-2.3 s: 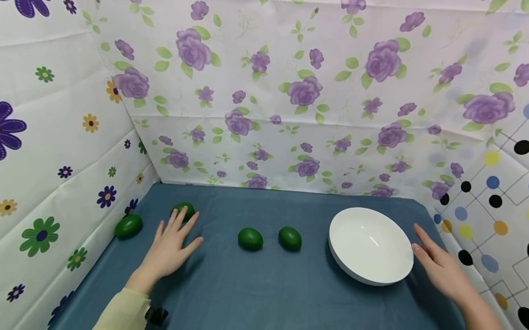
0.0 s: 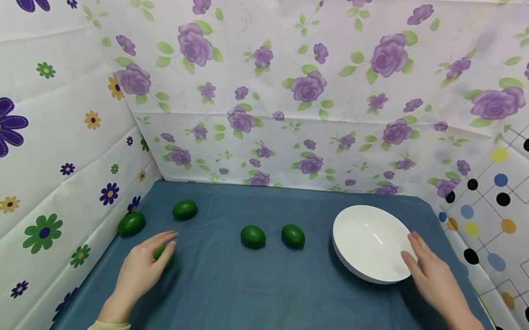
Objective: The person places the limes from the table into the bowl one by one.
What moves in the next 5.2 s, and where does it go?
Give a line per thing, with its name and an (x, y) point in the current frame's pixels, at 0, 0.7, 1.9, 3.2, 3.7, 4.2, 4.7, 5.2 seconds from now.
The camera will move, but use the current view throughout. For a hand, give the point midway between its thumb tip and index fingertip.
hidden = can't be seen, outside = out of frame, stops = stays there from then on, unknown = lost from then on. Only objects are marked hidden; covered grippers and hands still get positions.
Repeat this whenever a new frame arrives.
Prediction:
bright green lime: (164, 255) (164, 255) (164, 255) (145, 229) (192, 233) (231, 228) (248, 231) (267, 232)
left hand: (177, 236) (169, 240) (174, 251) (154, 223) (200, 229) (238, 227) (255, 229) (272, 231)
right hand: (397, 239) (387, 271) (387, 275) stops

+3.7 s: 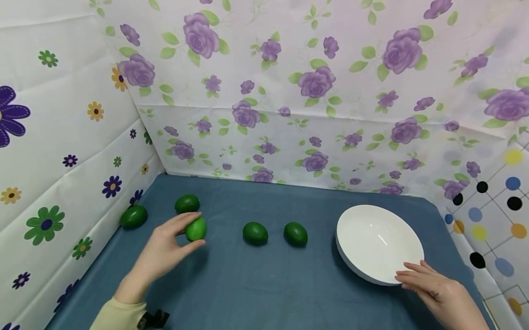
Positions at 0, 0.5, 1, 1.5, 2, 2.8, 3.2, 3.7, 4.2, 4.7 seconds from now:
bright green lime: (195, 229) (234, 226) (252, 229) (271, 230) (285, 228) (317, 231) (332, 235) (342, 237) (352, 240) (354, 240)
left hand: (202, 225) (241, 225) (258, 227) (276, 229) (290, 226) (320, 230) (335, 234) (345, 235) (356, 239) (358, 239)

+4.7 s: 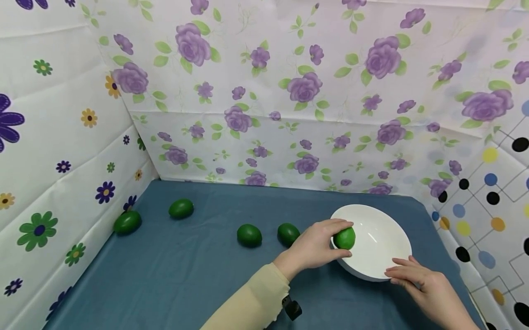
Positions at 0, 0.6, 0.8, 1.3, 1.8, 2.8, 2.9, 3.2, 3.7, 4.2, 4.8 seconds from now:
bright green lime: (344, 237) (350, 240) (354, 241) (360, 243) (361, 246) (359, 248) stops
left hand: (348, 237) (355, 240) (358, 241) (364, 245) (364, 249) (362, 251) (362, 251) (363, 250) (366, 244) (369, 240) (372, 240)

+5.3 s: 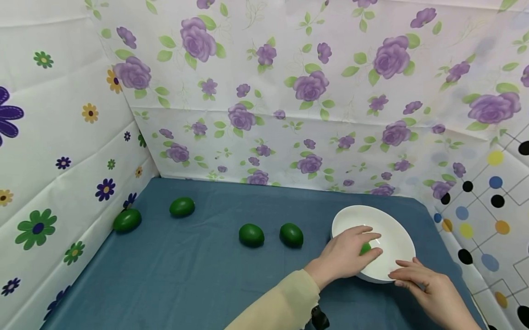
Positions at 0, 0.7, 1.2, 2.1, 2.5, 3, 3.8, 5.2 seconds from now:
left hand: (376, 241) (367, 236) (352, 228) (321, 226) (313, 226) (290, 231) (231, 229) (149, 211)

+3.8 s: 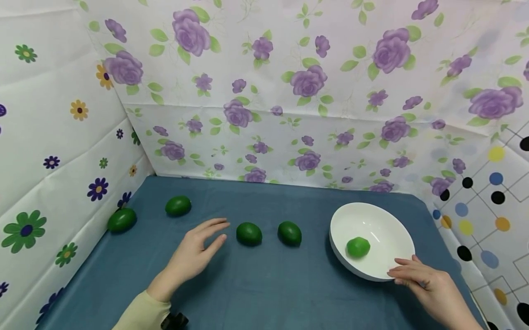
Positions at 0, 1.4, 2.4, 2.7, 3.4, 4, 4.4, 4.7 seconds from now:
left hand: (228, 228) (144, 211) (130, 212) (131, 213) stops

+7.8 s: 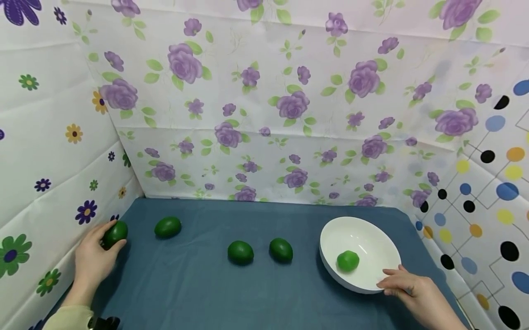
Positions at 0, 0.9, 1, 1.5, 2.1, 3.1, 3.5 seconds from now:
dark green lime: (115, 235) (122, 232) (124, 232) (131, 232) (137, 235) (163, 229) (171, 228)
left hand: (121, 227) (129, 226) (130, 226) (138, 226) (144, 229) (169, 223) (177, 224)

